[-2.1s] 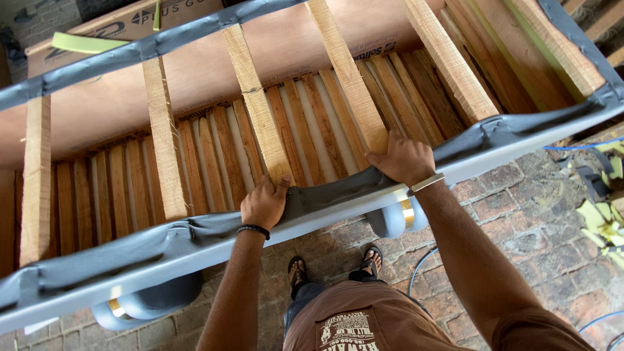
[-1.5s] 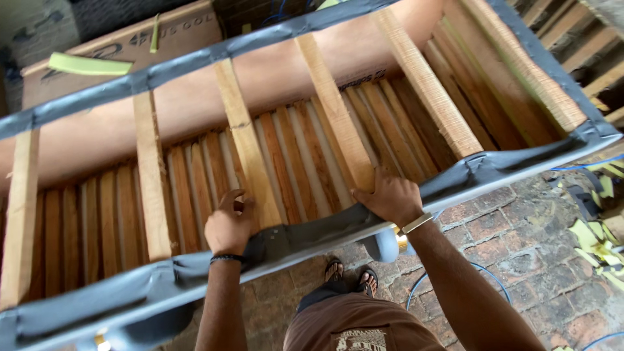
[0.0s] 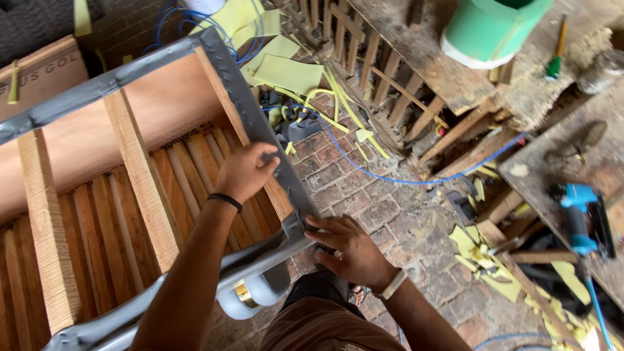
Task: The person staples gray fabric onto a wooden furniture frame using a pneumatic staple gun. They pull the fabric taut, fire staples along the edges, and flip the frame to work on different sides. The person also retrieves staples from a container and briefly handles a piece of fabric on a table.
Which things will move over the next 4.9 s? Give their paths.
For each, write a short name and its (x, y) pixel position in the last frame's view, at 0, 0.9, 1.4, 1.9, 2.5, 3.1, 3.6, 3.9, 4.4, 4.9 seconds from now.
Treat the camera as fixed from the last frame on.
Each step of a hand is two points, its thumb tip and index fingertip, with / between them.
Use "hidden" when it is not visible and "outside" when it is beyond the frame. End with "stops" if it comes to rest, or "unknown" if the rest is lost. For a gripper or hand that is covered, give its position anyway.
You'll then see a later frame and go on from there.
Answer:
left hand: (276, 164)/(273, 156) (251, 101)/(222, 109) (194, 26)/(178, 27) (152, 47)/(144, 57) (71, 10)/(66, 17) outside outside outside outside outside
right hand: (316, 260)/(307, 236) (306, 101)/(298, 101) outside outside outside outside outside outside outside outside

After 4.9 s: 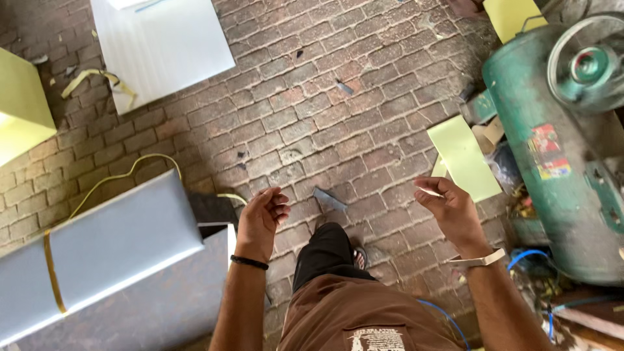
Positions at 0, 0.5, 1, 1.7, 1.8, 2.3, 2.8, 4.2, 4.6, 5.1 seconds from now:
left hand: (264, 193)/(277, 194) outside outside outside outside outside outside outside outside outside
right hand: (419, 195)/(417, 184) outside/(443, 4) outside outside outside outside outside outside outside outside

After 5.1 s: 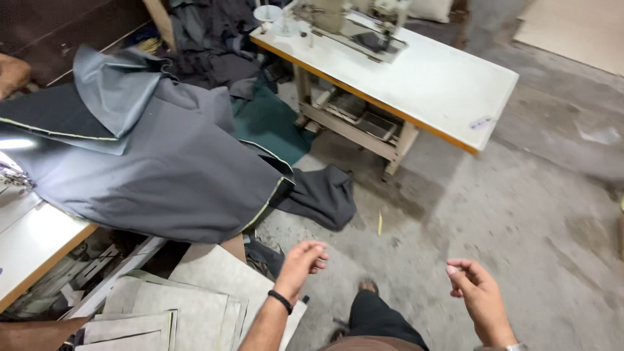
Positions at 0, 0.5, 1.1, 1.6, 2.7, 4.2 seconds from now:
dark purplish-gray cloth: (229, 70) (229, 70) (229, 70) (229, 70) (229, 70) (212, 12)
left hand: (317, 249)/(323, 248) (291, 114)/(297, 116) (252, 42)/(256, 44) (214, 3)/(219, 6) (199, 27)/(202, 30) (193, 63)/(191, 72)
right hand: (451, 270)/(448, 265) (368, 100)/(366, 101) (319, 63)/(320, 61) outside (234, 43)/(236, 47) (216, 15)/(218, 19)

